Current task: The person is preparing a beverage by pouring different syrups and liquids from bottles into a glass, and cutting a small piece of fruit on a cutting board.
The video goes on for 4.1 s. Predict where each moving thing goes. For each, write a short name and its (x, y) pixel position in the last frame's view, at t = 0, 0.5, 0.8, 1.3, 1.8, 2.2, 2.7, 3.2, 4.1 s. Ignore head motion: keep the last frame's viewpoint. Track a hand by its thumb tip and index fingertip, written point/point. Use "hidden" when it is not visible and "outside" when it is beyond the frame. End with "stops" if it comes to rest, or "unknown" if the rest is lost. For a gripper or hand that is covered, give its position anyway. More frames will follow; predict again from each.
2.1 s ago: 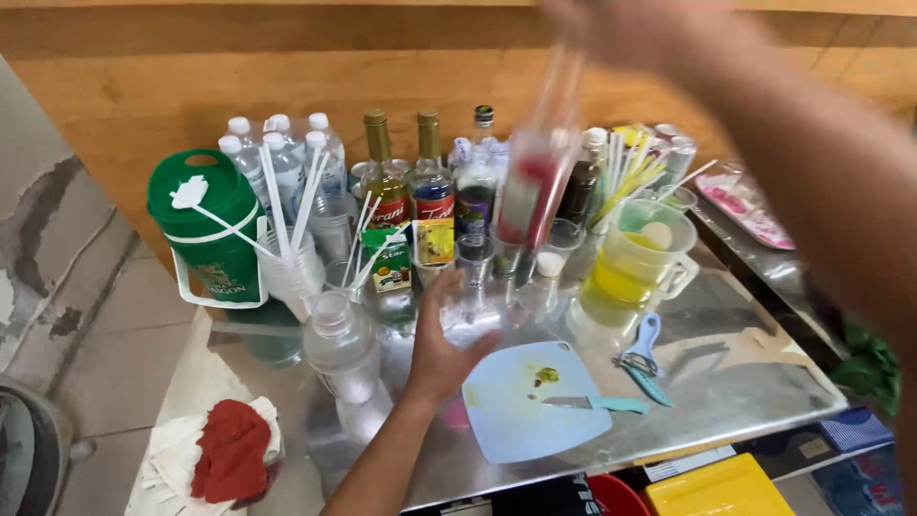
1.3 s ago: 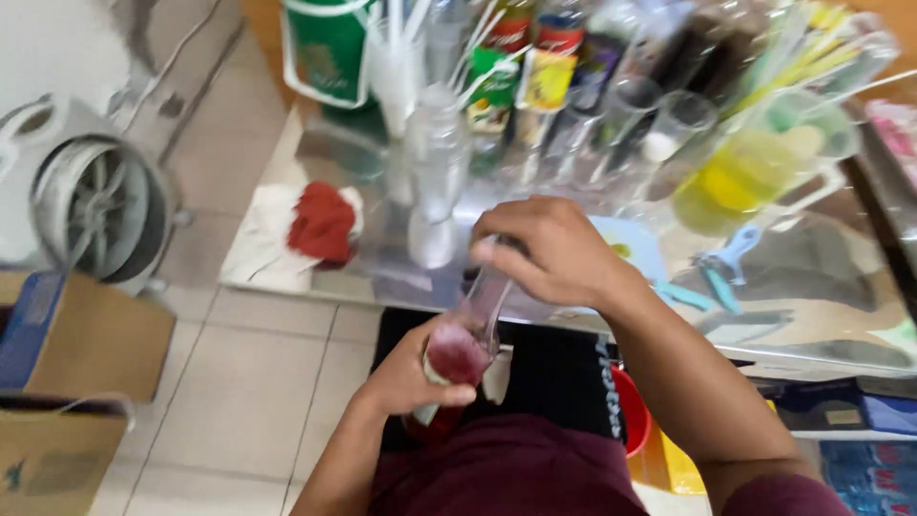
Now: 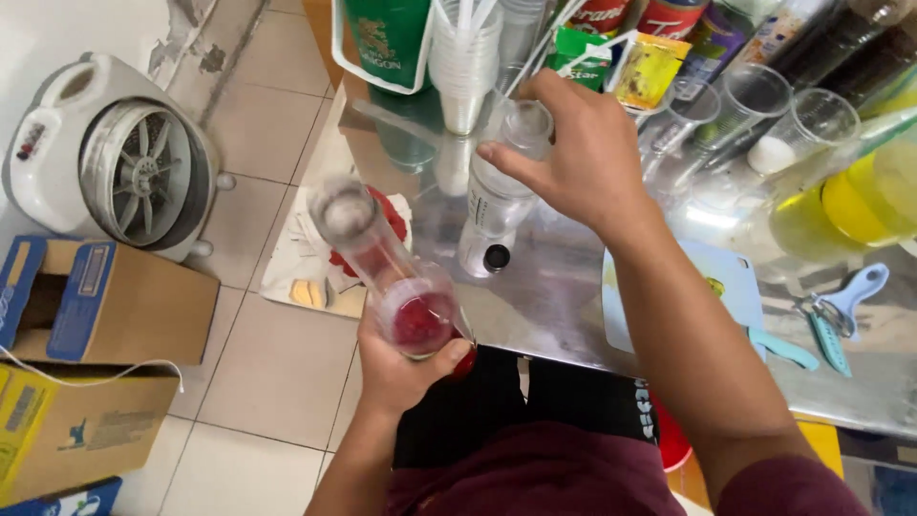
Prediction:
red syrup glass bottle: (411, 301) (459, 269) stops
clear shaker cup: (499, 193) (592, 260) (606, 346) (600, 339) (603, 304) (593, 309) (665, 340) (615, 338) (573, 314)
clear domed shaker strainer lid: (513, 151) (626, 219) (643, 289) (618, 290) (608, 290) (614, 293) (699, 312) (622, 324) (584, 289)
small clear shaker cap: (526, 125) (649, 198) (678, 243) (790, 162) (727, 214) stops
left hand: (463, 340)/(414, 273) (514, 322)/(402, 229) (639, 395)/(567, 303) (626, 383)/(581, 285) (636, 340)/(598, 260) (632, 348)/(600, 268) (675, 397)/(686, 304) (642, 388)/(614, 279) (604, 355)/(558, 262)
right hand: (484, 148)/(520, 105) (607, 209)/(644, 181) (634, 256)/(663, 245) (786, 177)/(790, 143) (726, 227)/(759, 179) (614, 332)/(649, 237) (710, 366)/(719, 261) (781, 254)/(691, 144) (583, 83)/(572, 56)

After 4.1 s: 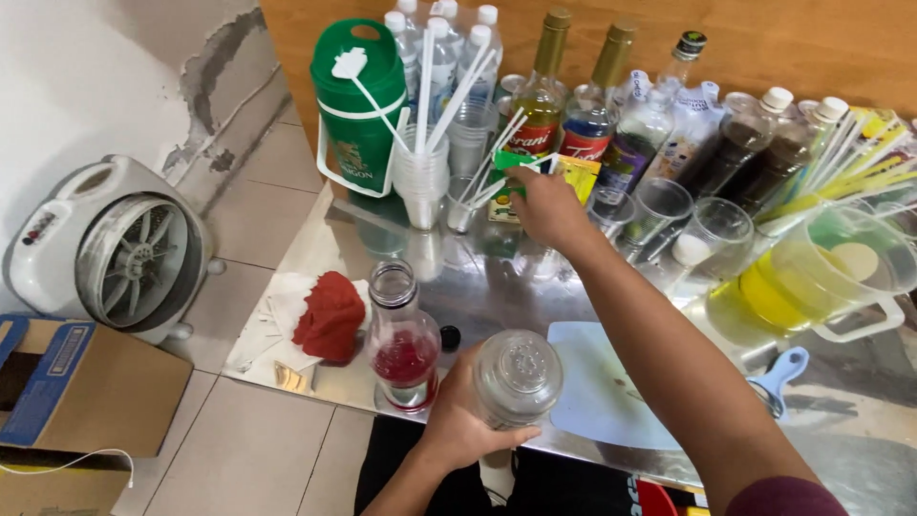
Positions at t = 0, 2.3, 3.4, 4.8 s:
clear shaker cup: (509, 394) (481, 386) (514, 424) (528, 353)
clear domed shaker strainer lid: (519, 370) (460, 364) (541, 361) (601, 333)
left hand: (536, 434)/(494, 344) (514, 411)/(437, 340) (520, 476)/(536, 382) (467, 454)/(446, 439)
right hand: (514, 194)/(506, 173) outside (549, 412)/(523, 325) (569, 396)/(617, 325)

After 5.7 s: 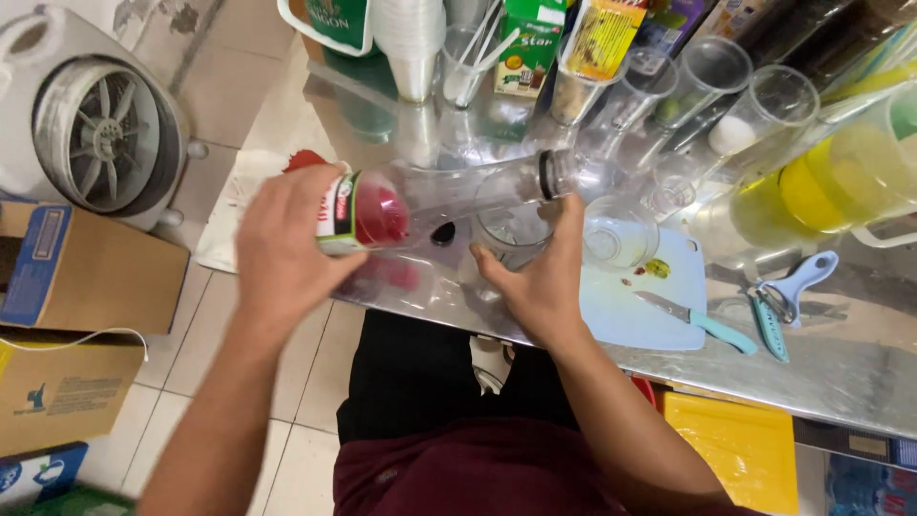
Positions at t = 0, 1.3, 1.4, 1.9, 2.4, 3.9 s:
red syrup glass bottle: (394, 205) (359, 173) (359, 172) (368, 195) (363, 188) (388, 185)
clear shaker cup: (513, 234) (521, 217) (521, 216) (518, 223) (514, 222) (498, 245)
clear domed shaker strainer lid: (618, 235) (618, 235) (618, 235) (618, 235) (618, 235) (522, 199)
left hand: (361, 242)/(341, 172) (297, 142)/(291, 119) (299, 136)/(290, 117) (324, 216)/(320, 152) (356, 245)/(317, 156) (417, 248)/(333, 191)
right hand: (479, 255)/(562, 177) (482, 245)/(563, 162) (482, 245)/(562, 162) (482, 254)/(566, 163) (564, 266)/(640, 177) (484, 240)/(572, 194)

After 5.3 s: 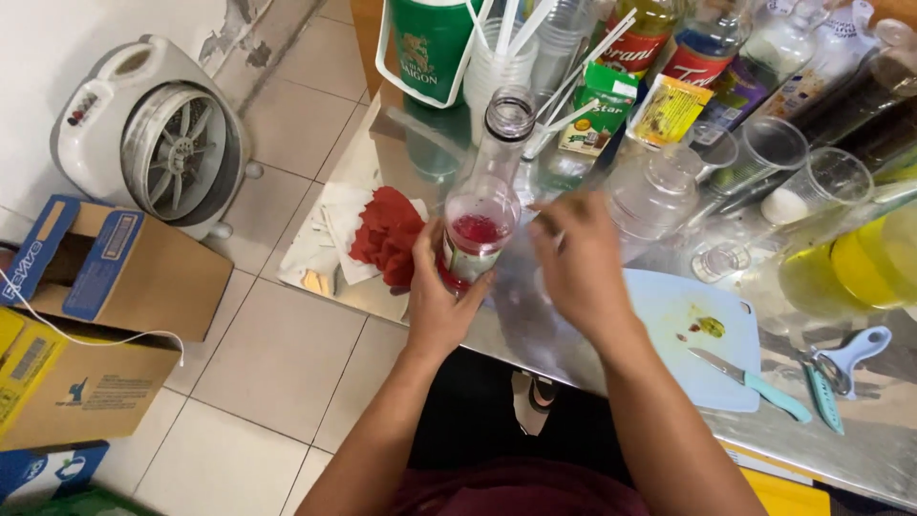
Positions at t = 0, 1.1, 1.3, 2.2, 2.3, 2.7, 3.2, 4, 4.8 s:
red syrup glass bottle: (480, 222) (483, 212) (485, 213) (494, 199) (498, 188) (498, 171) (498, 171) (498, 171) (501, 186)
black bottle cap: (552, 234) (509, 100) (507, 108) (567, 63) (563, 61) (550, 54) (550, 54) hidden (509, 41)
red and white cloth bundle: (387, 235) (387, 235) (387, 235) (387, 235) (387, 235) (388, 236) (390, 227) (399, 228) (356, 233)
left hand: (496, 274)/(434, 216) (492, 273)/(445, 222) (494, 273)/(450, 221) (464, 282)/(429, 251) (430, 281)/(401, 252) (402, 270)/(367, 226) (383, 216)/(376, 201) (414, 256)/(416, 206) (503, 256)/(447, 180)
right hand: (537, 223)/(531, 205) (506, 118)/(538, 81) (510, 129)/(531, 69) (510, 79)/(550, 43) (509, 72)/(552, 34) (451, 200)/(456, 181) (413, 251)/(420, 205) (446, 304)/(446, 272) (798, 391)/(807, 372)

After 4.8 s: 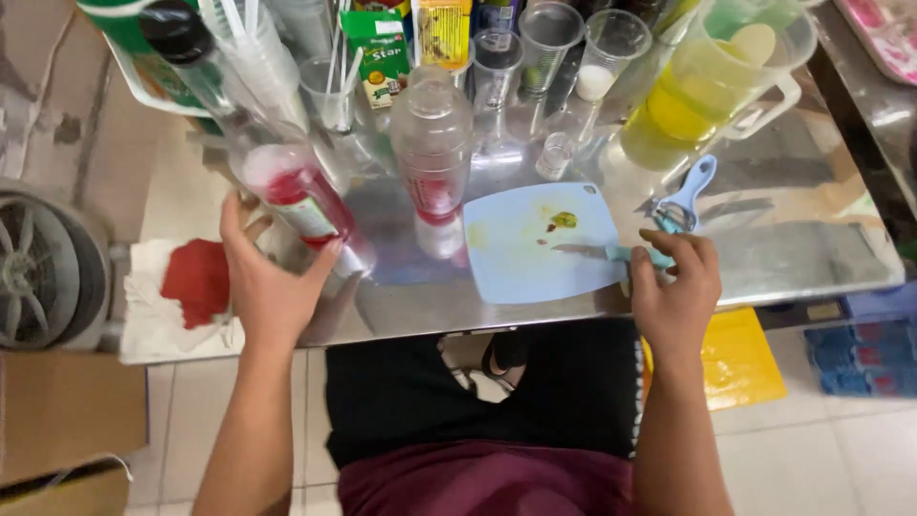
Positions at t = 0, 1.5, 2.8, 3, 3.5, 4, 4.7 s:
red syrup glass bottle: (284, 179) (243, 152) (243, 152) (243, 152) (243, 152) (234, 143) outside
black bottle cap: (175, 29) hidden hidden hidden (95, 16) (115, 9) outside
clear shaker cup: (434, 172) (436, 142) (416, 147) (417, 148) (424, 150) (428, 159) (428, 159)
clear domed shaker strainer lid: (431, 107) (426, 88) (410, 94) (411, 97) (420, 89) (423, 96) (423, 96)
light blue peeler: (686, 192) (711, 209) hidden hidden hidden (720, 211) (715, 205)
teal knife sheath: (666, 222) (663, 255) (611, 158) (619, 163) stops
left hand: (334, 245)/(232, 195) (458, 169)/(385, 92) (449, 174)/(373, 101) (449, 176)/(376, 100) (454, 176)/(367, 96) (245, 97)/(117, 56) outside
right hand: (641, 252)/(644, 232) (701, 226)/(722, 212) (613, 117)/(655, 55) (593, 88)/(638, 23) (589, 72)/(634, 4) (597, 133)/(634, 77) (739, 222)/(756, 202)

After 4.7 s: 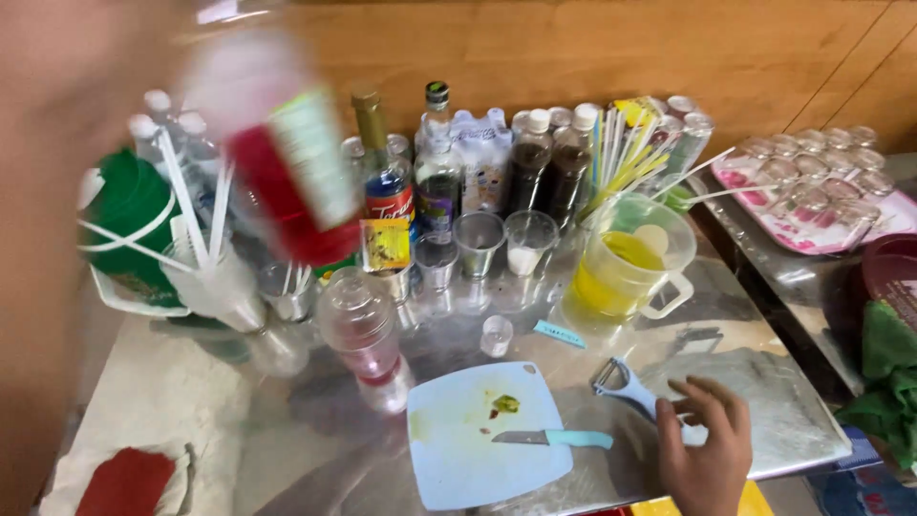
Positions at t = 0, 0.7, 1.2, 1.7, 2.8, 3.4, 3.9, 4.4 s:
red syrup glass bottle: (279, 136) (492, 122) (486, 175) stops
black bottle cap: (318, 103) outside (504, 82) stops
clear shaker cup: (370, 348) (370, 348) (370, 348) (370, 348) (368, 329) stops
clear domed shaker strainer lid: (354, 304) (354, 304) (354, 304) (354, 304) (356, 297) (523, 300) (493, 311) (480, 316)
light blue peeler: (635, 390) (638, 392) (640, 394) (633, 392) (585, 386) stops
left hand: (293, 10)/(307, 18) (528, 34)/outside (521, 123)/(520, 42) unknown
right hand: (664, 402)/(674, 382) (645, 424)/(661, 414) (654, 424)/(664, 418) (652, 414)/(664, 400) (324, 341)/(360, 252) (549, 290)/(548, 275) (510, 281)/(494, 294) (499, 293)/(498, 295)

